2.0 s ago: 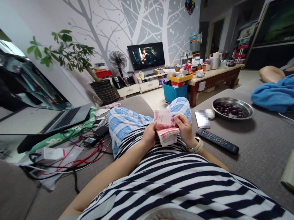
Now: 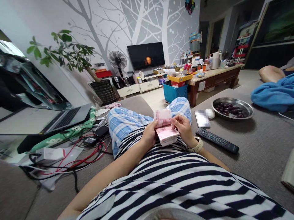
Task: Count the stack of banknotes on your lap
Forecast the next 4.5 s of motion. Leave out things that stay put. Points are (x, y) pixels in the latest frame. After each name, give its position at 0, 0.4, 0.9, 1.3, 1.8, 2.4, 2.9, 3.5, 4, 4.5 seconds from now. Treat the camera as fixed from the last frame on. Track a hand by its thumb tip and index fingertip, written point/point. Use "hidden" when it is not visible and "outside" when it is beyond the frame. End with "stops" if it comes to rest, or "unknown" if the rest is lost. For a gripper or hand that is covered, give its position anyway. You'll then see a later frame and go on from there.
left hand: (160, 119)/(163, 120) (162, 121)/(163, 121) (164, 124)/(165, 122) (159, 119)/(162, 120) (159, 120)/(162, 121) (161, 120)/(164, 121) (161, 120)/(164, 122) (162, 121)/(164, 123) (163, 121)/(167, 122) (166, 123)/(168, 123)
right hand: (171, 118)/(174, 124) (172, 117)/(175, 122) (173, 117)/(175, 122) (174, 117)/(175, 122) (174, 117)/(174, 122) (171, 117)/(172, 121) (176, 120)/(175, 124) (176, 120)/(175, 124) (174, 115)/(177, 119) (172, 115)/(173, 118)

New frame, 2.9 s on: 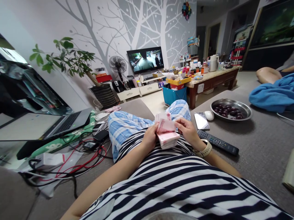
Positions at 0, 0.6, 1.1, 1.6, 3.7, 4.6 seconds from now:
stack of banknotes: (166, 132) (166, 133) (166, 133) (168, 133) (174, 121) (154, 131)
left hand: (161, 123)/(163, 125) (161, 124)/(164, 126) (163, 124)/(166, 125) (166, 126)/(168, 125) (156, 111)/(163, 112) (149, 121)/(150, 107)
right hand: (174, 123)/(175, 126) (174, 123)/(174, 126) (173, 118)/(177, 121) (171, 118)/(172, 121) (172, 119)/(169, 115) (159, 134)/(158, 132)

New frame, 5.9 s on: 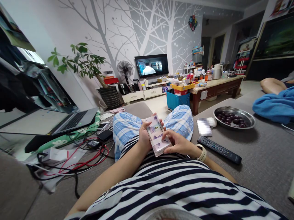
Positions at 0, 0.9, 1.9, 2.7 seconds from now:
right hand: (163, 154)/(163, 141) (163, 151)/(165, 141) (161, 150)/(164, 146) (163, 143)/(168, 137)

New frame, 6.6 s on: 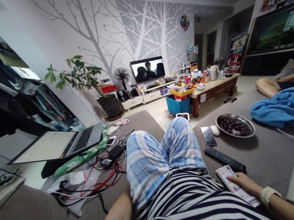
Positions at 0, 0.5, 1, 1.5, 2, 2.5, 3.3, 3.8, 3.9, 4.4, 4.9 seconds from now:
stack of banknotes: (236, 186) (236, 183) (228, 170) (174, 140) (181, 152) (181, 156) (177, 162) (183, 167) (184, 168) (177, 162) (178, 162)
right hand: (225, 176)/(228, 182) (225, 175)/(228, 181) (218, 161)/(222, 166) (172, 133)/(172, 137) (179, 152)/(178, 151) (181, 154)/(179, 150) (181, 157)/(173, 156) (189, 164)/(171, 159) (190, 167)/(171, 159) (181, 153)/(173, 157) (181, 151)/(173, 154)

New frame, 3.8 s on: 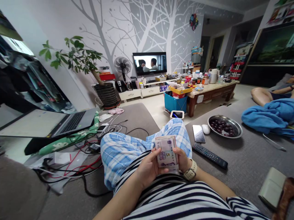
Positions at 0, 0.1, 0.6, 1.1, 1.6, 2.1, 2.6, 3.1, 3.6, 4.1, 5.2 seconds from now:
stack of banknotes: (167, 154) (167, 154) (163, 150) (163, 150) (153, 144) (150, 143) (148, 142) (149, 142) (152, 144) (157, 145) (156, 146)
left hand: (162, 149)/(168, 147) (162, 149)/(169, 147) (158, 147)/(163, 147) (159, 145)/(165, 145) (149, 144)/(154, 141) (146, 143)/(150, 141) (143, 142)/(147, 139) (145, 142)/(149, 140) (149, 143)/(153, 141) (155, 146)/(157, 145) (155, 146)/(158, 144)
right hand: (172, 150)/(156, 145) (172, 153)/(156, 145) (167, 142)/(159, 145) (167, 140)/(160, 143) (159, 152)/(163, 134) (152, 161)/(159, 137) (152, 163)/(158, 138) (160, 157)/(158, 137) (154, 157)/(156, 137) (162, 144)/(166, 146) (162, 142)/(166, 147)

